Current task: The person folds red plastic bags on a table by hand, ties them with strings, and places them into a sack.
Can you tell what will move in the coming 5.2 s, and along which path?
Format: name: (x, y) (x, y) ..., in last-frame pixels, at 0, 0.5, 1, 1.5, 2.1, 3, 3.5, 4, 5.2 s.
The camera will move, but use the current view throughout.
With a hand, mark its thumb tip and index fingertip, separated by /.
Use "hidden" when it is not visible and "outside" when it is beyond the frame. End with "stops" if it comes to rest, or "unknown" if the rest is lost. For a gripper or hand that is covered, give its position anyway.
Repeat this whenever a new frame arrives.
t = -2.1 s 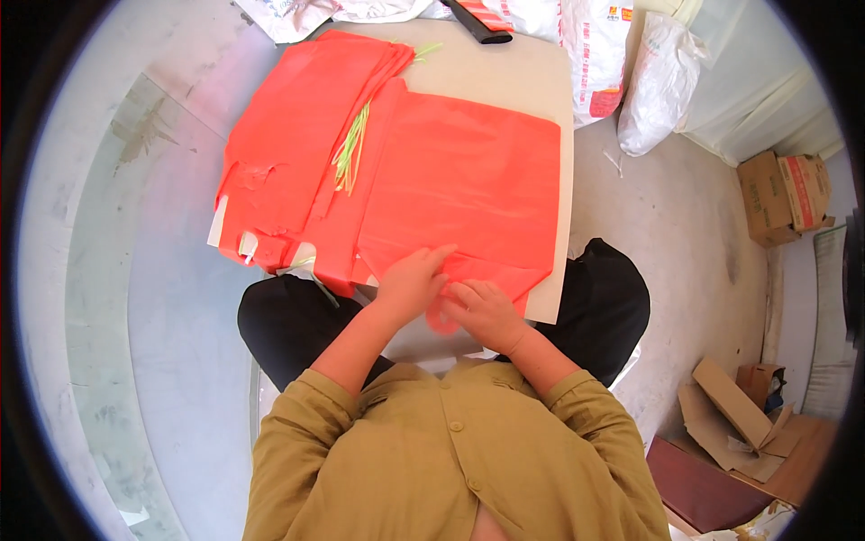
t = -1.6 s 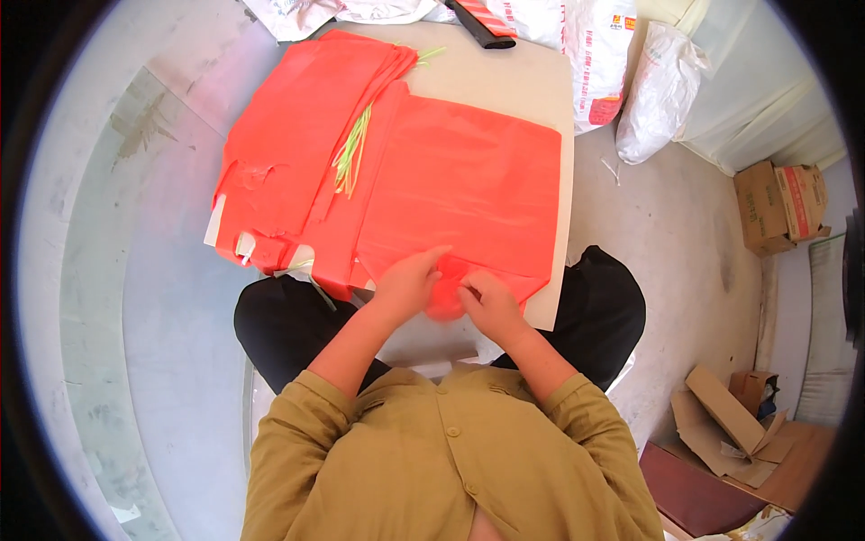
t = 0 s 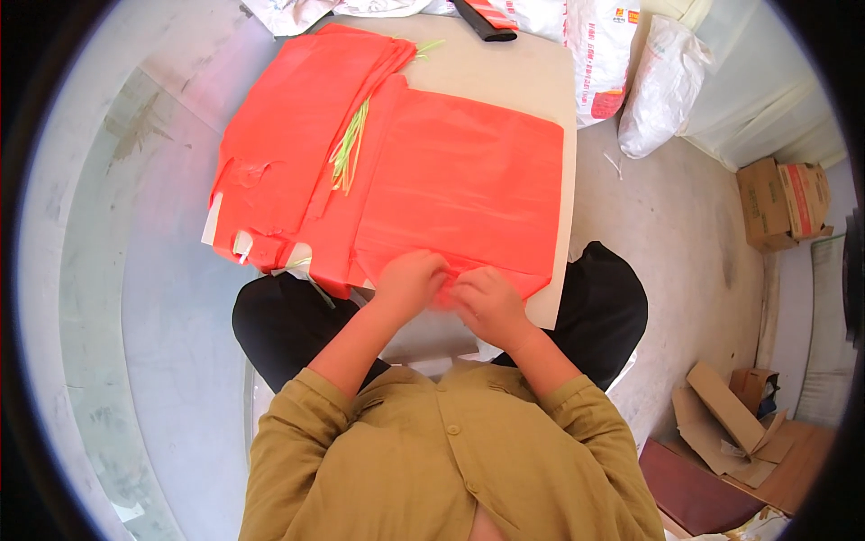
red plastic bag bundle: (461, 196) (463, 196) (463, 196) (463, 196) (461, 194) (471, 210) stops
left hand: (442, 276)/(442, 267) (439, 269)/(439, 262) (442, 278)/(441, 265) (396, 292)/(412, 273) (381, 292)/(400, 266) (393, 263)/(383, 257) (393, 259)/(380, 258) (393, 249)/(383, 248) (386, 255)/(377, 234)
right hand: (462, 299)/(458, 285) (461, 298)/(462, 288) (465, 301)/(458, 284) (472, 300)/(459, 279) (474, 293)/(449, 273) (499, 258)/(494, 256) (531, 274)/(531, 251) (537, 266)/(542, 259) (553, 279)/(554, 270)

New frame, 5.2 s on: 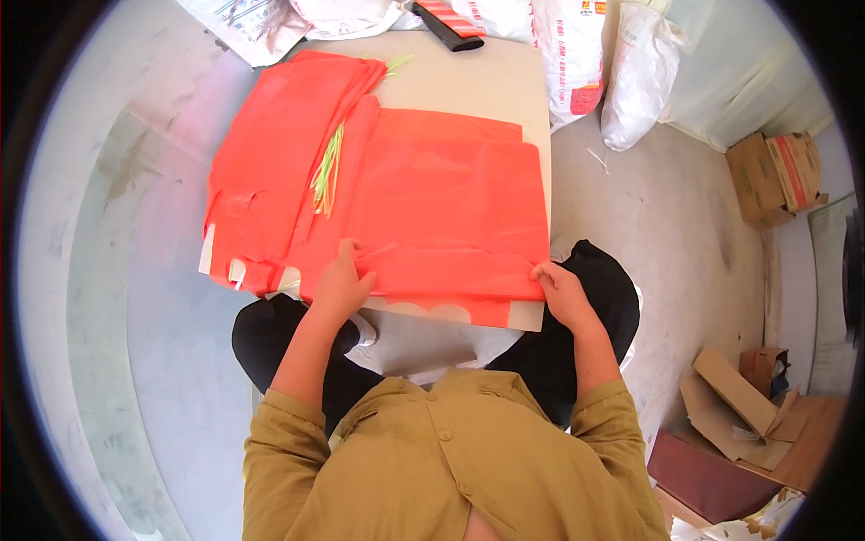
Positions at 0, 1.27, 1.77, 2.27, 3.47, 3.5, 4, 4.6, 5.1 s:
red plastic bag bundle: (450, 222) (451, 230) (450, 233) (450, 232) (443, 231) (444, 229) (454, 244) (460, 243) (461, 242)
left hand: (369, 273)/(359, 253) (369, 256)/(367, 258) (369, 247)/(362, 229) (368, 242)/(361, 228) (369, 294)/(365, 266) (369, 293)/(366, 265) (359, 278)/(360, 260) (426, 261)/(427, 222) (438, 279)/(437, 226)
right hand: (537, 280)/(537, 272) (546, 248)/(544, 241) (536, 224)/(538, 211) (535, 221)/(537, 212) (543, 271)/(538, 251) (543, 269)/(538, 251) (568, 263)/(563, 256) (494, 246)/(495, 215) (512, 247)/(521, 213)

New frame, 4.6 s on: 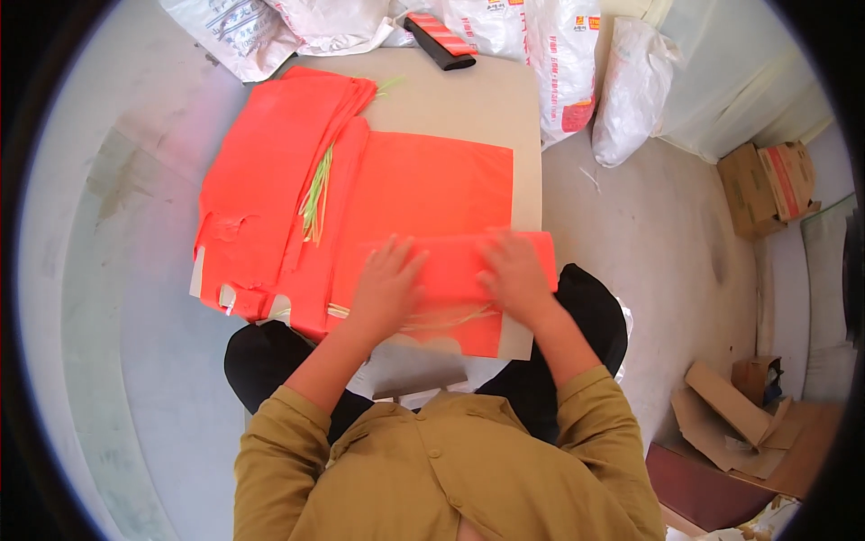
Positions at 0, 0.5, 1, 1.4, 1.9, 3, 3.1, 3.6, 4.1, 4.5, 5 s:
red plastic bag bundle: (451, 270) (452, 269) (463, 264) (475, 254) (420, 264) (423, 282) stops
yellow-green tying string: hidden hidden hidden hidden hidden (387, 290) (390, 289) (473, 270) (473, 269) (474, 262) (421, 252)
left hand: (417, 290)/(418, 250) (429, 306)/(428, 254) (430, 304)/(429, 253) (405, 280)/(414, 251) (428, 309)/(433, 294) (425, 348)/(425, 322) (432, 347)/(430, 321) (377, 303)/(373, 296) (379, 283)/(372, 280) (364, 272)/(363, 269) (431, 265)/(435, 256)
right hand: (485, 274)/(486, 243) (504, 274)/(512, 239) (543, 264)/(558, 241) (586, 244)/(593, 200) (455, 286)/(451, 272) (469, 279)/(474, 276) (477, 274)/(483, 272) (494, 266)/(496, 264) (508, 259)/(507, 261) (550, 242)/(552, 246) (428, 258)/(422, 258)

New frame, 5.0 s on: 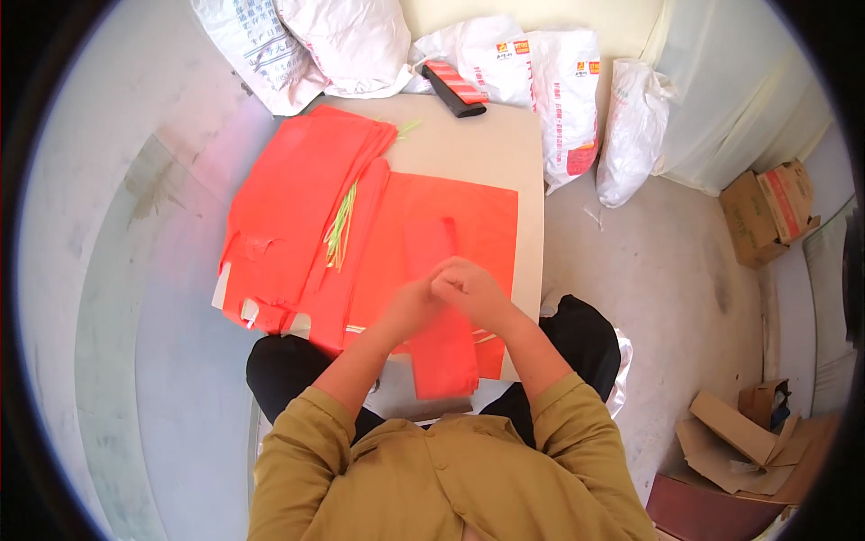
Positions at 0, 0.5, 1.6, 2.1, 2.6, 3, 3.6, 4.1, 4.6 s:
yellow-green tying string: (435, 280) (439, 285) (436, 289) (442, 293) (437, 294) (436, 298) (436, 296) (441, 300) (425, 301)
left hand: (444, 293)/(448, 285) (429, 286)/(441, 290) (430, 285)/(441, 291) (437, 302)/(435, 299) (430, 296)/(427, 302) (435, 300)/(429, 304) (421, 289)/(414, 296) (413, 298)/(401, 302) (411, 296)/(402, 301)
right hand: (441, 284)/(436, 285) (450, 293)/(450, 288) (442, 299)/(440, 306) (444, 297)/(447, 300) (447, 300)/(446, 294) (446, 307)/(444, 306) (455, 297)/(454, 293) (469, 301)/(476, 306) (436, 292)/(438, 304)

